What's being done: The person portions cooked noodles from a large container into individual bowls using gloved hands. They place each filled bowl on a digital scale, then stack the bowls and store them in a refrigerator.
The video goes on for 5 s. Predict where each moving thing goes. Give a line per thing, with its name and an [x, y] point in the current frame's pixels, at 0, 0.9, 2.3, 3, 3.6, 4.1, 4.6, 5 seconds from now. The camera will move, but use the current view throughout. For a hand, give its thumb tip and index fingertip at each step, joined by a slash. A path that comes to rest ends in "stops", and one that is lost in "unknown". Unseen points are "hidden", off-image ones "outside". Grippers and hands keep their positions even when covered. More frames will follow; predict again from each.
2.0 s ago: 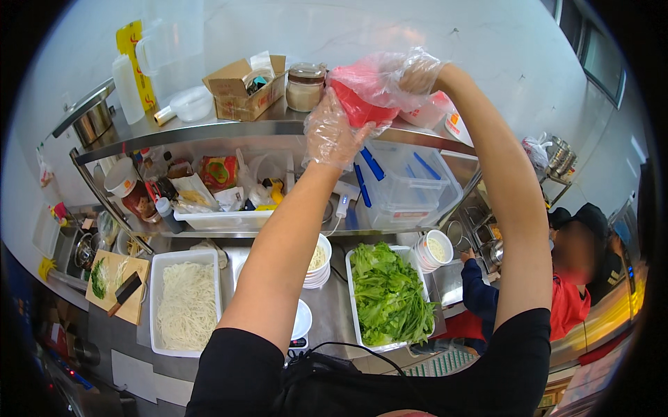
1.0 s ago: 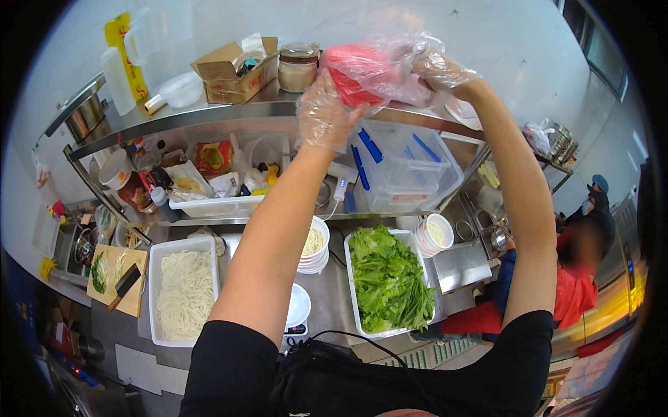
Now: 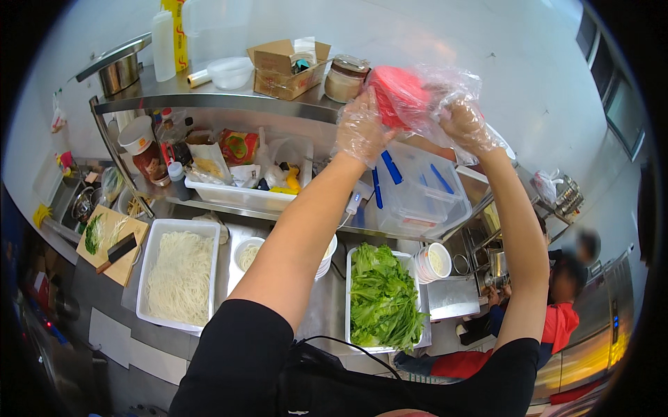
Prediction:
red plastic lid: hidden hidden [356, 269] [308, 245] [306, 247] [314, 240] stops
clear plastic bag of red lids: [415, 100] [417, 100] hidden hidden hidden [360, 89] hidden hidden
left hand: [401, 130]/[371, 87] [401, 130]/[375, 90] [362, 208]/[353, 182] [292, 237]/[290, 233] [288, 233]/[290, 230] [272, 249]/[265, 240] [268, 367]/[268, 363] [237, 330]/[241, 331]
right hand: [444, 110]/[431, 99] [444, 115]/[439, 100] [381, 261]/[383, 257] [330, 239]/[334, 237] [329, 242]/[331, 240] [365, 317]/[366, 313] outside outside

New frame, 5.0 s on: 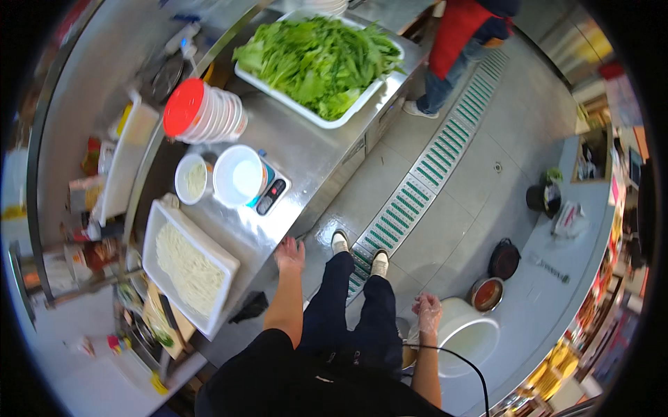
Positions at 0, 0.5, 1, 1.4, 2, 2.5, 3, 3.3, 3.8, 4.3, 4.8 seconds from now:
red plastic lid: [183, 106] [183, 106] [183, 106] [183, 106] [183, 106] [183, 106] [183, 106] [183, 106] [183, 106] [195, 112] [183, 109]
steel refrigerator door: [330, 188] [330, 188] [330, 223] [357, 212] [357, 195] [396, 190] [413, 193] [402, 188] [361, 182] stops
left hand: [277, 239]/[284, 233] [270, 251]/[272, 242] [281, 242]/[270, 244] [381, 290]/[367, 279] [317, 254]/[317, 248] [381, 242]/[387, 239] [238, 203]/[252, 199] [184, 204]/[198, 203] [173, 144]/[202, 146] [183, 128]/[200, 113] [167, 130]/[188, 117]
right hand: [424, 294]/[421, 294] [429, 298]/[428, 297] [409, 303]/[407, 300] [398, 284]/[405, 274] [385, 240]/[399, 209] [430, 237]/[447, 218] [441, 221]/[464, 220] [429, 219]/[439, 215] [238, 84]/[253, 86] [245, 92]/[243, 101] [235, 88]/[234, 95]

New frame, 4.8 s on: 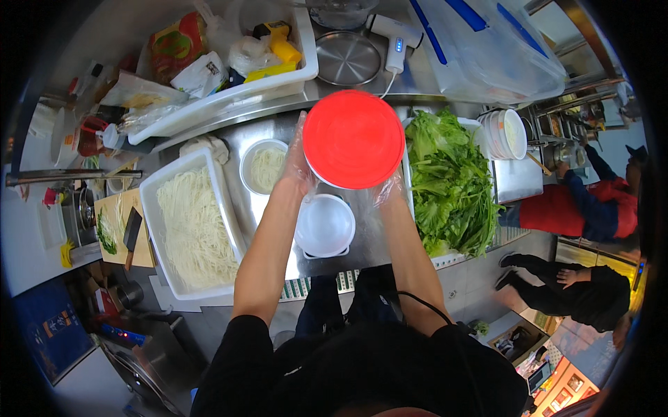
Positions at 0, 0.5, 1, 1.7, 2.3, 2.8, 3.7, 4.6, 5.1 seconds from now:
red plastic lid: [353, 139] [345, 261] [306, 406] [328, 310] [335, 244] [338, 222] [341, 193] [337, 162] [338, 134]
stack of white paper bowls: [350, 162] [345, 252] [313, 378] [323, 291] [329, 239] [331, 218] [337, 196] [338, 169] [339, 145]
left hand: [303, 115]/[329, 117] [249, 231]/[282, 202] [267, 386]/[265, 368] [312, 313]/[313, 297] [324, 244]/[322, 239] [321, 223]/[322, 217] [327, 199]/[326, 192] [329, 289]/[335, 286] [328, 294]/[335, 291]
right hand: [386, 139]/[374, 133] [388, 181]/[367, 168] [305, 336]/[298, 342] [340, 267]/[332, 274] [343, 214]/[340, 216] [345, 196]/[342, 197] [357, 183]/[354, 182] [335, 174]/[343, 163] [334, 151]/[343, 142]

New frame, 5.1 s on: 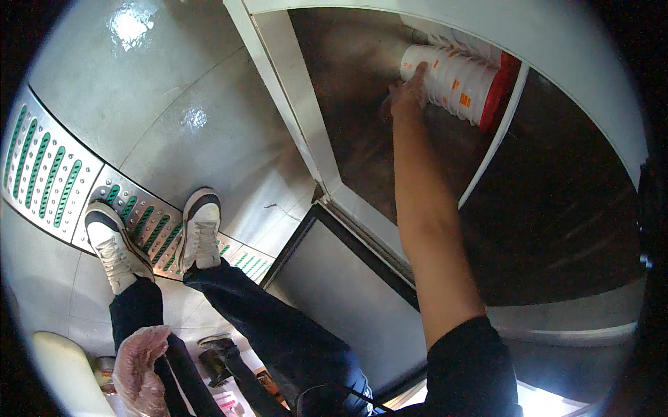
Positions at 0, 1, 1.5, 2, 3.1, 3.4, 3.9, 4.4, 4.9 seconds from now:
steel refrigerator door: [352, 304] [341, 302] [308, 326] [430, 322] hidden hidden hidden hidden hidden
white paper bowl with noodles: hidden hidden hidden hidden hidden [626, 168] [622, 176] [599, 156] [588, 236]
right hand: [417, 65]/[411, 70] [347, 402]/[341, 385] outside/[297, 400] unknown

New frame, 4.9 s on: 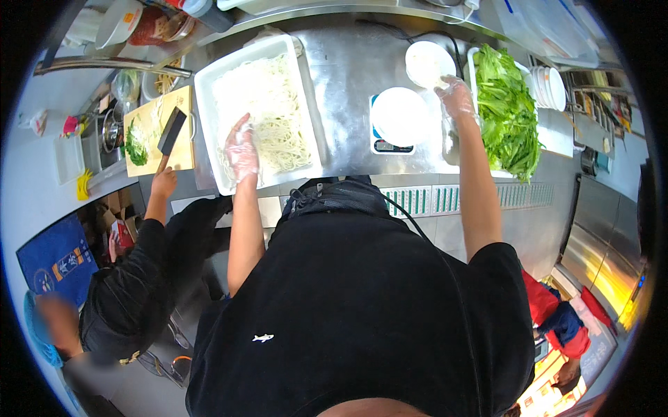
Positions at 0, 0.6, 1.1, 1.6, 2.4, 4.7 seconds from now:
handful of white noodles: [257, 130] [248, 135] [217, 144] [272, 131] [239, 127] [110, 125]
left hand: [247, 128]/[249, 120] [205, 117]/[211, 117] [157, 118]/[170, 123] [293, 137]/[279, 117] [209, 120]/[218, 109] [45, 80]/[61, 58]
right hand: [437, 89]/[443, 79] [409, 143]/[412, 154] [412, 147]/[413, 155] [422, 191]/[417, 196] [412, 144]/[414, 152] [127, 50]/[141, 58]

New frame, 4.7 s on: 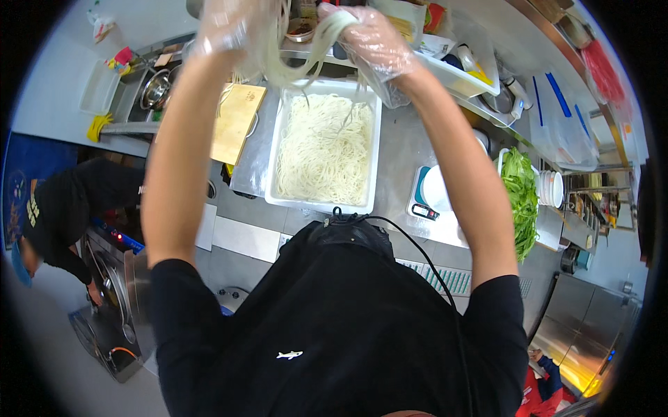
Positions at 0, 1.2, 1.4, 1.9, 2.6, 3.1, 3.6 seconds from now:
handful of white noodles: [294, 54] [515, 95] [516, 136] [466, 174] [438, 187] stops
small bunch of white noodle strands: hidden hidden hidden hidden hidden [323, 165] [340, 160]
left hand: outside [511, 70]/[507, 53] [512, 125]/[508, 114] [468, 167]/[467, 162] [439, 178]/[432, 167] [337, 164]/[328, 148] [344, 152]/[333, 143]
right hand: [339, 15]/[330, 30] [499, 187]/[510, 141] [484, 222]/[485, 207] [470, 264]/[468, 258] [468, 272]/[465, 269] [459, 273]/[457, 271] [460, 265]/[458, 263]

